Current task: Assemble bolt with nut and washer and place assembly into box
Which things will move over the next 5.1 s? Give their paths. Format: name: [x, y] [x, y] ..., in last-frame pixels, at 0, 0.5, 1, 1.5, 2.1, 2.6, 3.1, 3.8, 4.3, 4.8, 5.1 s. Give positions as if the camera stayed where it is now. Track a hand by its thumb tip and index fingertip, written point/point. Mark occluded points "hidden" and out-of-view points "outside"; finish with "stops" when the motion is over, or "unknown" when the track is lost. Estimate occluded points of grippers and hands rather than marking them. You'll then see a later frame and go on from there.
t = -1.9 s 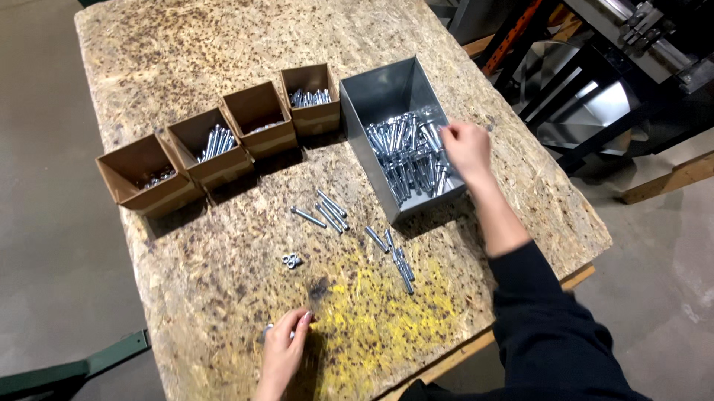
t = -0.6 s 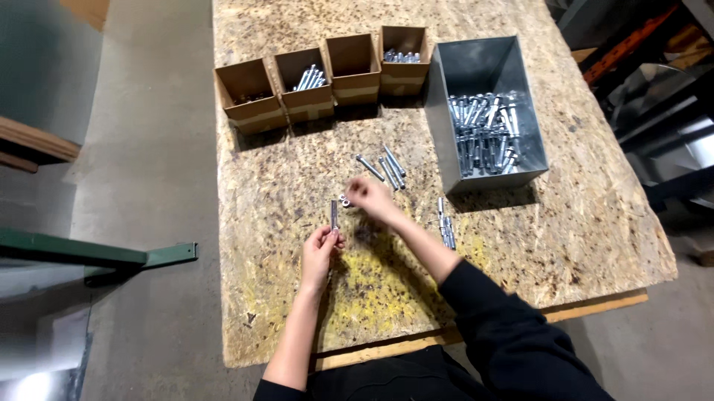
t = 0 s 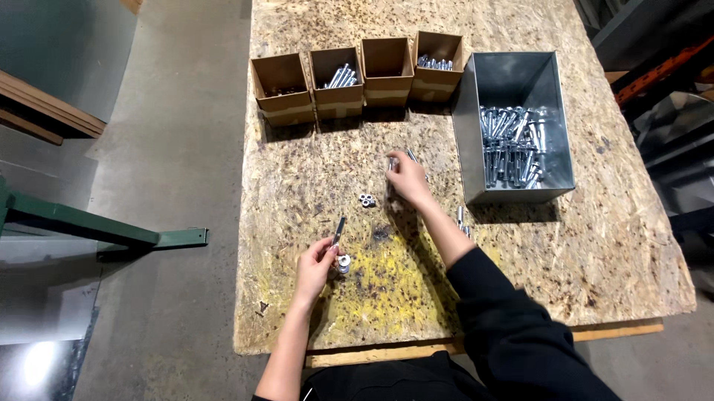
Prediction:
metal anchor sleeve: [338, 232] [388, 234] [395, 252] [401, 258] [392, 259] [399, 252] [410, 249] [411, 247] [407, 250] stops
long steel bolt: [392, 166] [420, 209] [402, 251] [398, 257] [389, 257] [398, 251] [408, 246] [410, 246] [406, 248] stops
flat steel washer: hidden hidden [338, 250] [335, 249] [370, 245] [398, 239] [403, 236] [405, 237] [399, 239] stops
steel hex nut: [363, 198] [363, 198] [363, 198] [363, 198] [363, 198] [363, 198] [370, 201] [386, 222] [393, 233] [392, 239] [396, 242]
left hand: [335, 249]/[336, 239] [379, 250]/[382, 236] [387, 258]/[390, 248] [334, 258]/[331, 241] [366, 246]/[368, 238] [388, 243]/[394, 233] [374, 207]/[375, 200] [389, 221]/[388, 213] [391, 236]/[393, 228] [396, 245]/[393, 229] [397, 250]/[399, 237]
right hand: [387, 176]/[385, 158] [424, 209]/[438, 190] [411, 254]/[410, 244] [417, 264]/[410, 260] [408, 266]/[400, 267] [413, 260]/[406, 263] [424, 257]/[418, 260] stops

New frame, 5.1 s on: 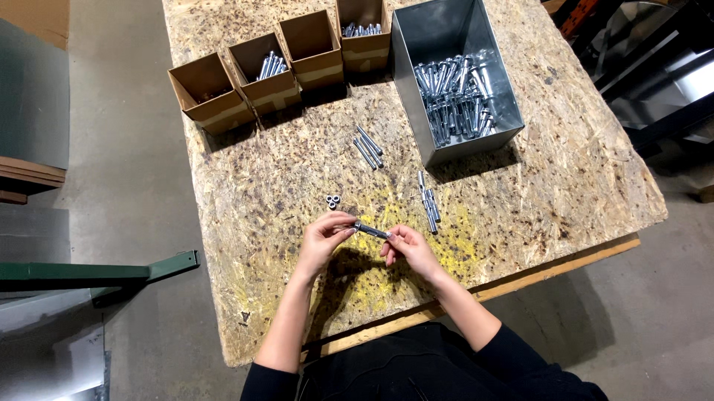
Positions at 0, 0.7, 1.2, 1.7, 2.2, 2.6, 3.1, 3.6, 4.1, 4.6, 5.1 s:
metal anchor sleeve: [374, 232] [372, 232] [375, 232] [376, 233] [388, 234] [460, 124] hidden hidden hidden hidden hidden
long steel bolt: [371, 231] [370, 231] [373, 231] [375, 232] [388, 234] [460, 124] hidden hidden hidden hidden hidden
metal anchor sleeve: [421, 179] [421, 179] [421, 179] [421, 179] [421, 179] [421, 179] [421, 179] [421, 179] [422, 182] [379, 188] [319, 219]
left hand: [356, 231]/[355, 218] [349, 220]/[351, 214] [357, 227]/[359, 205] [360, 224]/[356, 237] [381, 222]/[372, 228] [369, 214]/[369, 220] [337, 239]/[341, 236] [340, 241]/[342, 237] [344, 249]/[349, 248] [344, 239]/[345, 232] [313, 234]/[315, 228]
right hand: [389, 234]/[384, 238] [388, 233]/[383, 241] [390, 233]/[385, 239] [389, 234]/[384, 239] [391, 245]/[384, 234] [454, 127]/[453, 125] [440, 123]/[450, 127] [441, 123]/[452, 126] [427, 190]/[430, 180] [376, 203]/[371, 177] [353, 159]/[355, 146]

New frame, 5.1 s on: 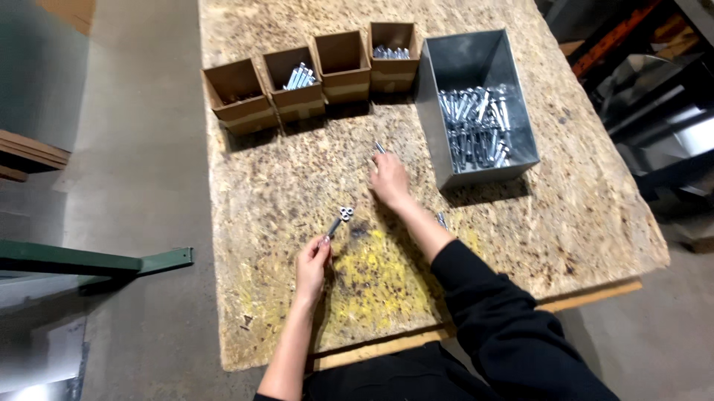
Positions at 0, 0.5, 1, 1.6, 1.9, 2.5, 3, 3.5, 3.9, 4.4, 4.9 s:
metal anchor sleeve: [332, 228] [292, 251] [309, 244] [359, 230] [359, 229] [372, 248] [376, 243] [377, 243] [383, 236] [392, 231] [391, 234]
long steel bolt: hidden hidden hidden [408, 214] [405, 225] [385, 246] [373, 242] [373, 242] [379, 235] [390, 230] [389, 233]
flat steel washer: hidden [322, 263] [322, 263] hidden hidden hidden [326, 259] [345, 241] [362, 226] [379, 223] [377, 225]
left hand: [325, 243]/[328, 237] [288, 259]/[286, 247] [305, 250]/[305, 239] [353, 241]/[353, 225] [351, 239]/[352, 225] [366, 257]/[368, 244] [331, 269]/[323, 255] [344, 245]/[342, 239] [358, 234]/[358, 222] [353, 226]/[349, 212] [349, 233]/[345, 226]
right hand: [371, 173]/[374, 161] [372, 155]/[373, 156] [390, 163]/[392, 163] [430, 225]/[427, 218] [425, 233]/[424, 227] [400, 249]/[393, 239] [395, 241]/[385, 238] [396, 245]/[387, 241] [403, 242]/[395, 237] [411, 241]/[405, 235] [411, 242]/[404, 237]

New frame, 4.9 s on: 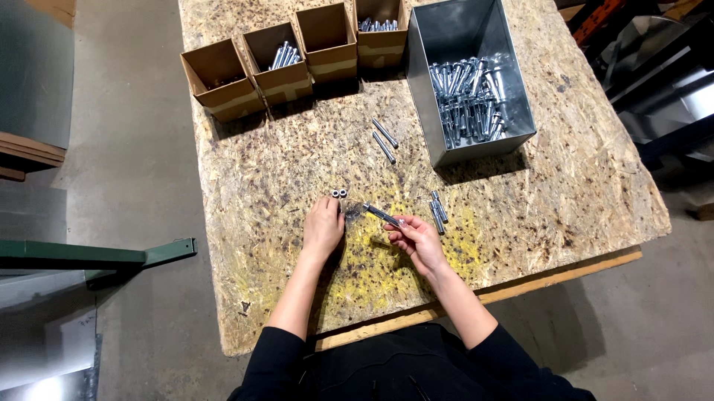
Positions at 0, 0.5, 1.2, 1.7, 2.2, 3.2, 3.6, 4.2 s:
metal anchor sleeve: [383, 216] [382, 219] [376, 223] [372, 226] [381, 223] [381, 222] [374, 222] [402, 210]
long steel bolt: [380, 215] [380, 217] [375, 223] [372, 226] [380, 223] [379, 221] [374, 222] [400, 207]
flat steel washer: [368, 208] [365, 210] [357, 220] [353, 224] [365, 219] [364, 216] [360, 220] [396, 202]
steel hex nut: [342, 203] [346, 205] [351, 219] [350, 223] [360, 219] [360, 215] [372, 210] [396, 199]
left hand: [342, 218]/[337, 210] [347, 213]/[347, 210] [350, 218]/[353, 224] [351, 217]/[350, 237] [363, 226]/[362, 214] [367, 223]/[365, 216] [360, 218]/[358, 232] [382, 210]/[381, 219]
right hand: [403, 223]/[396, 218] [401, 225]/[394, 220] [398, 227]/[392, 218] [396, 229]/[388, 224] [399, 224]/[394, 219] [398, 225]/[392, 220] [385, 229]/[383, 217] [404, 223]/[404, 220]

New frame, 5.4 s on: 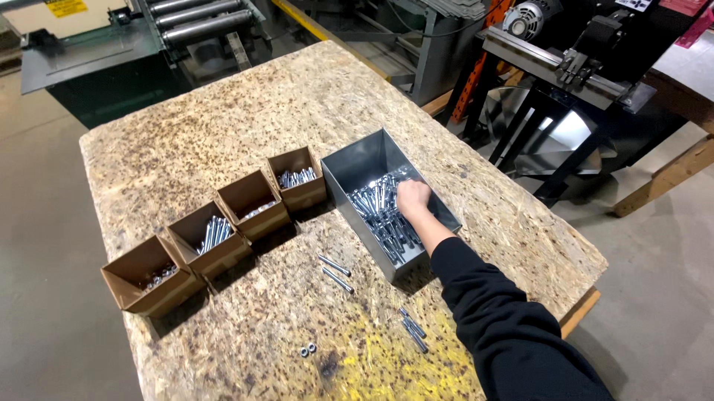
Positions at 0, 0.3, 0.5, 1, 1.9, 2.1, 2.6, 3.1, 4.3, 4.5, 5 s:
metal anchor sleeve: [419, 342] [419, 342] [419, 342] [419, 342] [385, 364] [377, 369] [306, 399] outside [348, 400] [347, 400] [345, 391]
long steel bolt: [337, 280] [337, 280] [337, 280] [337, 280] [337, 280] [337, 280] [337, 280] [332, 295] [345, 398] [344, 396] [341, 388]
flat steel washer: hidden hidden hidden hidden outside outside outside outside outside outside [313, 397]
right hand: [405, 192]/[406, 195] [407, 195]/[407, 195] [408, 195]/[412, 196] [430, 260]/[428, 256] [400, 343]/[403, 336] [381, 351]/[384, 344] [354, 312]/[357, 300] [343, 308]/[350, 304] [365, 392]/[360, 393] stops

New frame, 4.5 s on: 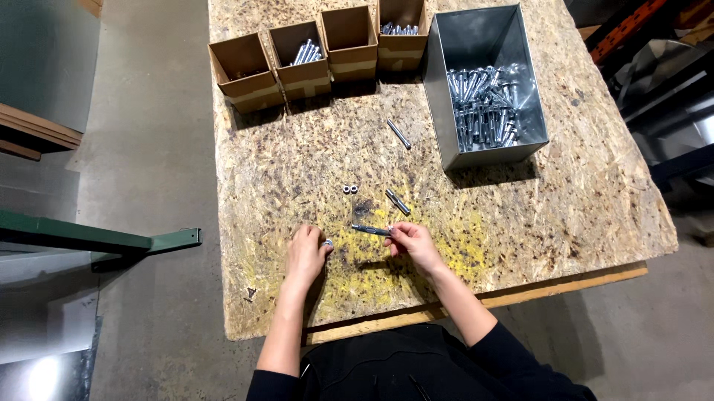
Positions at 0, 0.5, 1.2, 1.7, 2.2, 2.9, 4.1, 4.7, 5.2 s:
metal anchor sleeve: [375, 231] [376, 224] [384, 216] [383, 217] [384, 218] [384, 219] [387, 220] [383, 219] [409, 200]
long steel bolt: [371, 229] [373, 222] [382, 215] [381, 216] [382, 218] [381, 218] [386, 220] [382, 220] [406, 199]
flat steel washer: [328, 242] [349, 214] [370, 205] [367, 206] [367, 212] [369, 209] [371, 213] [386, 202] [399, 192]
steel hex nut: [346, 188] [346, 188] [347, 189] [360, 202] [363, 210] [365, 206] [367, 210] [383, 199] [396, 189]
left hand: [331, 251]/[323, 245] [349, 219]/[347, 212] [352, 201]/[352, 190] [361, 205]/[358, 197] [364, 211]/[362, 211] [365, 203]/[361, 201] [371, 211]/[363, 216] [370, 209]/[369, 219] [394, 201]/[394, 207]
right hand: [390, 230]/[385, 232] [391, 229]/[388, 231] [399, 225]/[395, 226] [397, 224]/[394, 223] [400, 224]/[399, 218] [398, 222]/[395, 227] [404, 222]/[400, 223] [395, 225]/[391, 223] [421, 214]/[420, 205]

